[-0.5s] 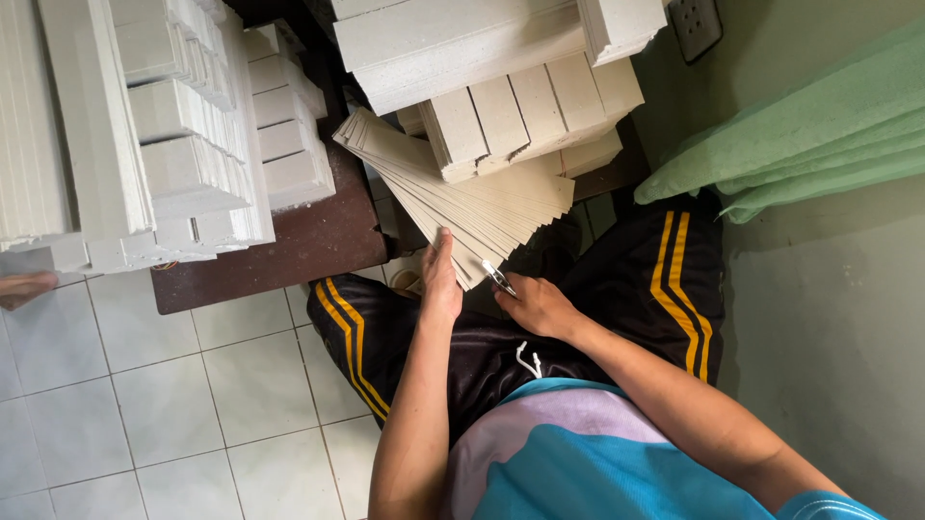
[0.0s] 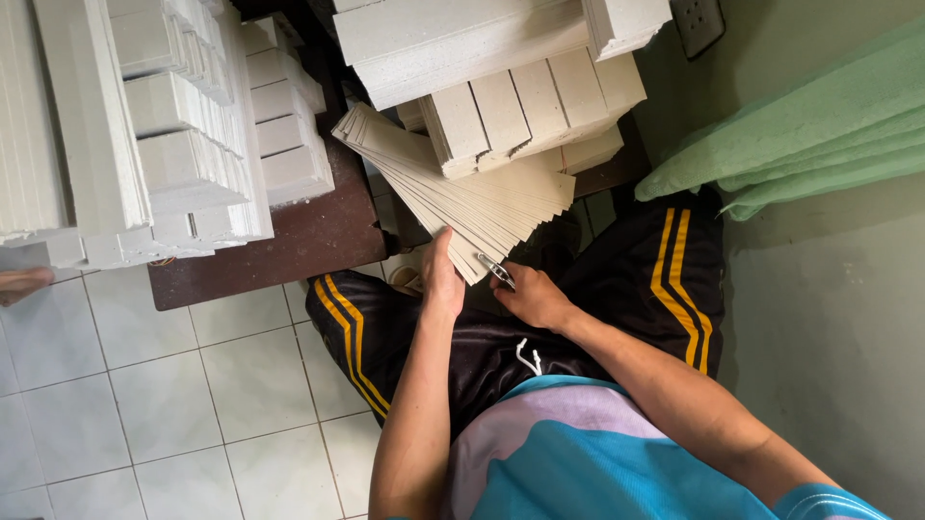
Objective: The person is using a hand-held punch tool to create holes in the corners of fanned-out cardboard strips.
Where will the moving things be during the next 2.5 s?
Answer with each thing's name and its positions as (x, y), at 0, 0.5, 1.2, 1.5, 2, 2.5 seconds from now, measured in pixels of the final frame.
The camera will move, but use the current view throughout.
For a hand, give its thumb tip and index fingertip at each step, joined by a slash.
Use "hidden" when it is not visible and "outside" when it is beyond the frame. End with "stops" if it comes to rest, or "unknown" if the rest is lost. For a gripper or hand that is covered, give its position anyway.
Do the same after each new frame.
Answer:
left hand: (451, 226)/(456, 221) (454, 237)/(445, 244) (454, 234)/(450, 232) (456, 234)/(451, 230) (448, 236)/(450, 237) (452, 228)/(455, 229)
right hand: (492, 295)/(497, 290) (504, 287)/(508, 267) (491, 295)/(498, 299) (484, 301)/(487, 296) (502, 287)/(517, 287) (499, 301)/(511, 307)

